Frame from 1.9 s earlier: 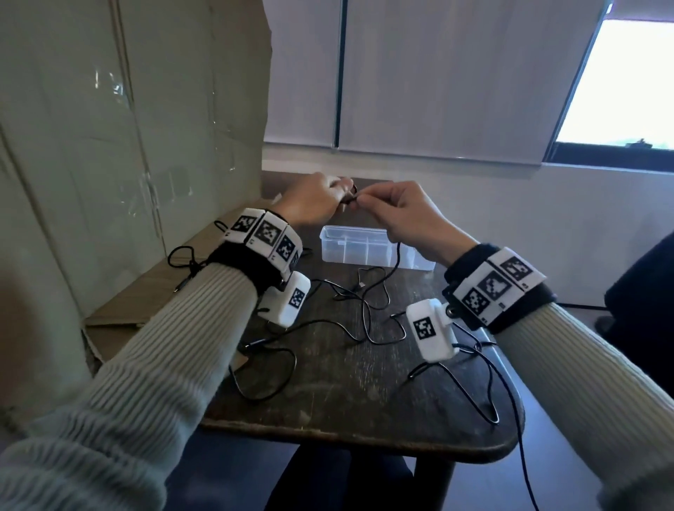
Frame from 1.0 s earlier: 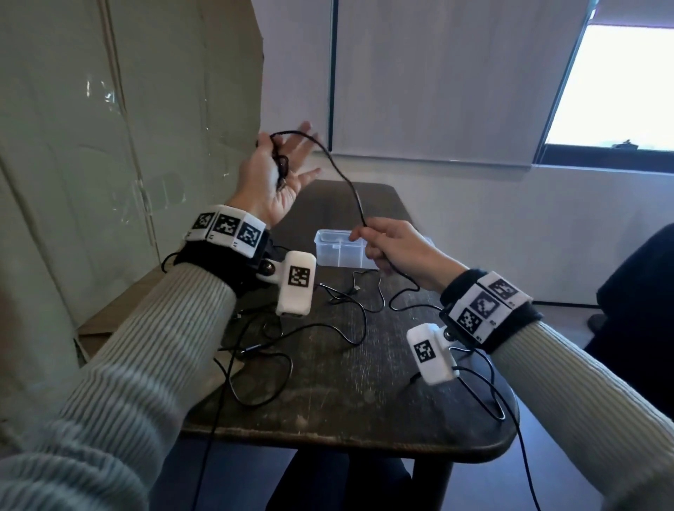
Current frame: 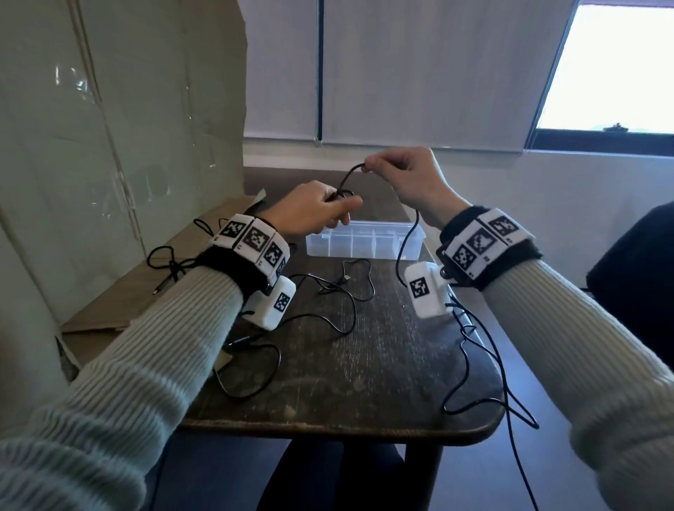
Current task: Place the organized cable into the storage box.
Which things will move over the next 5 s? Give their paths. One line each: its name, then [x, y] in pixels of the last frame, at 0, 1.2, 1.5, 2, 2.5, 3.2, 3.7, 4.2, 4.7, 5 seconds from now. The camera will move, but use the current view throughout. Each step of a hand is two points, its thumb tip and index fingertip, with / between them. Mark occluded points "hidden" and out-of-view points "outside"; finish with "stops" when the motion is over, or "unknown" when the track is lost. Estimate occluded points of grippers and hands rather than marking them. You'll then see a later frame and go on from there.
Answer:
black cable: [358, 169] [366, 200] [338, 165] [337, 192] [338, 209] [321, 183] [325, 186] [325, 147] [309, 175] [315, 171]
left hand: [363, 194]/[345, 222] [324, 152]/[342, 174] [319, 157]/[346, 164] [327, 161]/[353, 191] [305, 161]/[327, 181] [277, 135]/[309, 138] [326, 159]/[332, 184] [319, 149]/[321, 171] [290, 144]/[330, 155] [293, 141]/[331, 151]
right hand: [368, 157]/[363, 167] [358, 187]/[366, 184] [367, 172]/[357, 179] [349, 161]/[348, 179] [387, 171]/[382, 177] [352, 171]/[339, 175] [325, 197]/[321, 204] [361, 152]/[358, 153] [333, 197]/[328, 193] [329, 185]/[334, 198]

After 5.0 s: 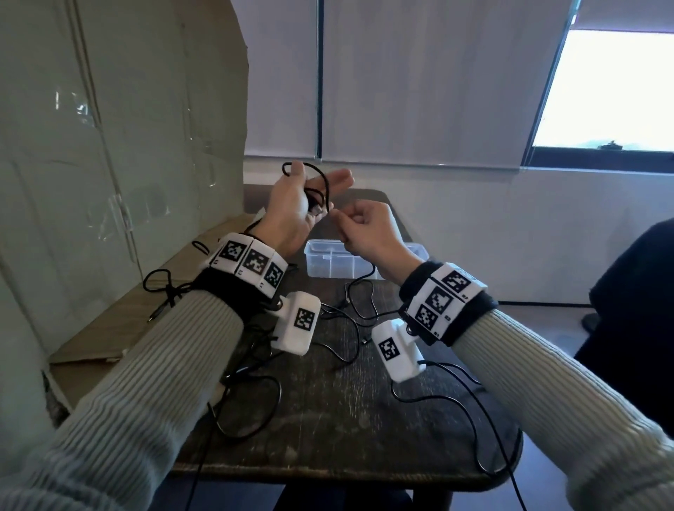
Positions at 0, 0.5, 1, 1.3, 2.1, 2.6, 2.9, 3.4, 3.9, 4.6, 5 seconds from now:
black cable: [317, 195] [305, 216] [327, 212] [307, 211] [355, 225] [341, 224] [319, 195] [352, 209] [334, 214] [272, 190] [336, 232]
left hand: [295, 165]/[333, 175] [268, 149]/[300, 161] [322, 171]/[338, 230] [315, 175]/[316, 204] [356, 182]/[364, 246] [363, 202]/[363, 226] [306, 165]/[325, 175] [355, 170]/[349, 226] [363, 188]/[361, 216] [250, 131]/[265, 147] [345, 201]/[335, 248]
right hand: [331, 208]/[337, 221] [332, 220]/[332, 243] [337, 185]/[331, 184] [346, 184]/[348, 190] [363, 218]/[366, 233] [381, 201]/[384, 208] [373, 229]/[368, 244] [363, 215]/[356, 224] [376, 203]/[378, 205] [373, 275]/[371, 279] [410, 195]/[399, 201]

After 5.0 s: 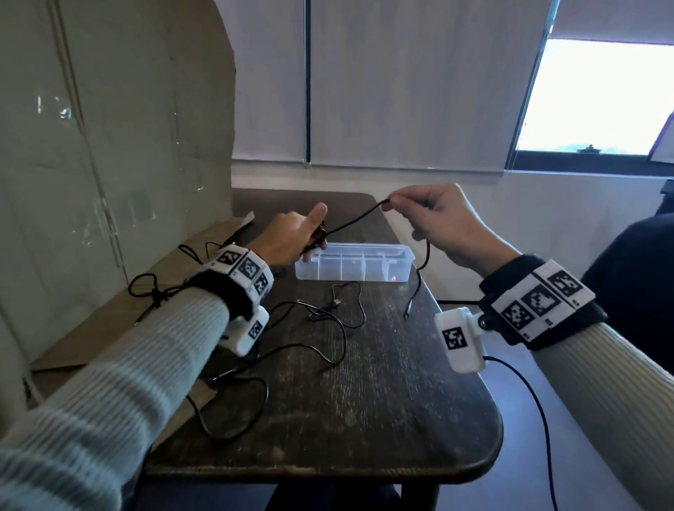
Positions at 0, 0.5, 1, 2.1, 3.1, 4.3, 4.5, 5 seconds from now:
black cable: [321, 234] [316, 232] [278, 208] [321, 228] [350, 260] [371, 256] [383, 272] [351, 186]
left hand: [330, 203]/[321, 250] [323, 195]/[331, 221] [255, 166]/[272, 182] [322, 187]/[334, 204] [349, 206]/[352, 266] [347, 224]/[343, 257] [373, 229]/[356, 268] [314, 166]/[335, 205]
right hand: [392, 197]/[381, 203] [400, 215]/[395, 216] [376, 272]/[366, 281] [382, 219]/[372, 224] [344, 242]/[352, 231] [392, 234]/[398, 250] [382, 208]/[378, 216] [362, 248]/[354, 249]

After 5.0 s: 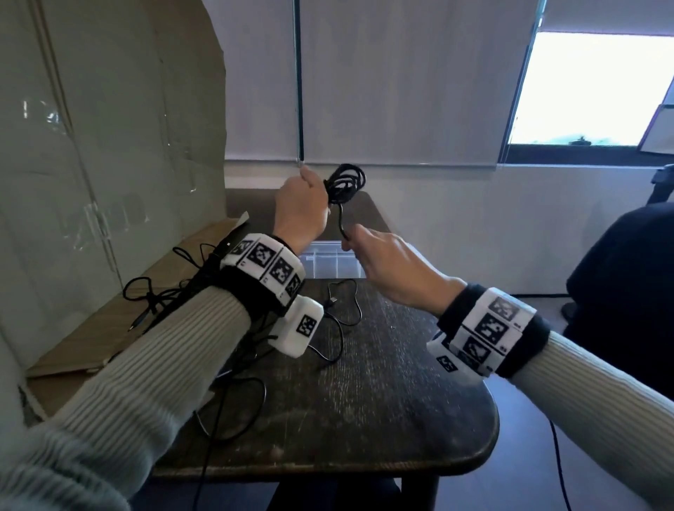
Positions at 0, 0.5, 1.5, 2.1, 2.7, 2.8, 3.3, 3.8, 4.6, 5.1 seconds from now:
black cable: [343, 184] [371, 247] [340, 181] [353, 202] [358, 192] [362, 196] [376, 212] [361, 220] [372, 238] [396, 228]
left hand: [306, 165]/[328, 204] [352, 201]/[345, 245] [339, 204]/[338, 208] [342, 178]/[343, 224] [348, 169]/[352, 216] [349, 167]/[363, 210] [366, 200]/[376, 206] [358, 208]/[372, 218] [369, 232]/[379, 214] [301, 245]/[312, 240]
right hand: [356, 246]/[348, 248] [363, 209]/[360, 210] [368, 203]/[353, 193] [357, 208]/[374, 235] [369, 202]/[364, 215] [370, 207]/[366, 222] [375, 221]/[376, 228] [366, 222]/[365, 235] [376, 231]/[376, 227] [398, 220]/[409, 215]

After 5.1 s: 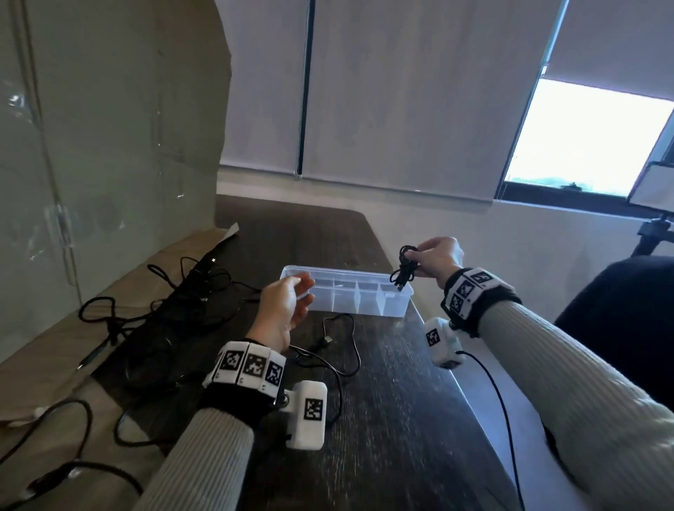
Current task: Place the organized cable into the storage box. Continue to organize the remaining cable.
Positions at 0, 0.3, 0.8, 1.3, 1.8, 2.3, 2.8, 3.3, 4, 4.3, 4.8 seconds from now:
black cable: [404, 268] [395, 274] [390, 293] stops
black cable: [332, 360] [332, 360] [332, 360] [332, 360] [332, 360] [333, 369] [330, 240] [325, 240] [372, 230] [387, 241] [383, 243]
left hand: [299, 278]/[312, 275] [272, 280]/[284, 275] [269, 278]/[282, 271] [261, 279]/[273, 273] [259, 276]/[271, 269] [271, 277]/[283, 274] [310, 276]/[312, 298] [296, 269]/[298, 271] [336, 245]/[338, 244] [329, 246]/[334, 245] [368, 265]/[373, 261]
right hand: [405, 256]/[417, 252] [391, 261]/[398, 257] [385, 284]/[391, 279] [386, 289]/[392, 288] [382, 283]/[387, 281] [335, 322]/[328, 324] [374, 198]/[372, 193] [385, 230]/[381, 221] [409, 213]/[400, 228] [410, 214]/[417, 243] [395, 208]/[393, 234]

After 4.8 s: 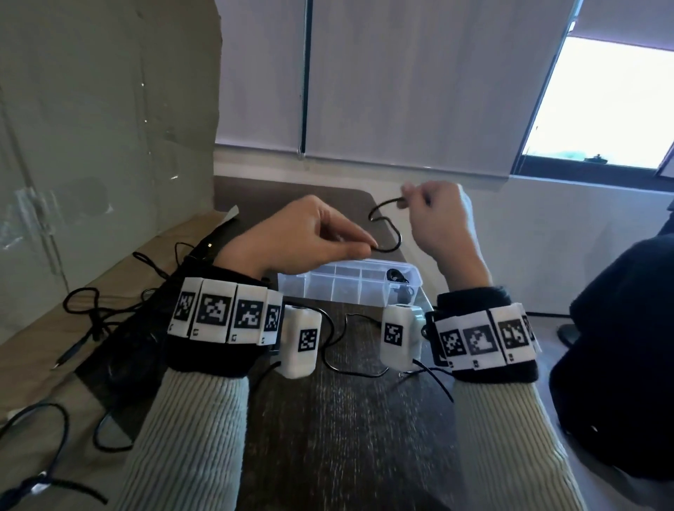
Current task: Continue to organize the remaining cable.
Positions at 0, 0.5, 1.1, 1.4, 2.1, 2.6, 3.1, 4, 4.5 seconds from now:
black cable: [388, 223] [389, 174] [405, 210] [421, 190] [339, 216] [341, 205] [367, 192] [348, 245] [375, 238]
left hand: [370, 249]/[376, 244] [309, 193]/[317, 201] [313, 174]/[319, 180] [320, 175]/[321, 179] [280, 156]/[288, 156] [309, 166]/[332, 179] [360, 200]/[370, 227] [317, 168]/[341, 168] [377, 203]/[392, 256]
right hand: [402, 182]/[400, 213] [408, 183]/[427, 208] [396, 224]/[393, 237] [436, 151]/[393, 177] [350, 230]/[344, 248] [361, 210]/[344, 203] [378, 189]/[387, 186] [363, 252]/[350, 259] [382, 208]/[375, 203]

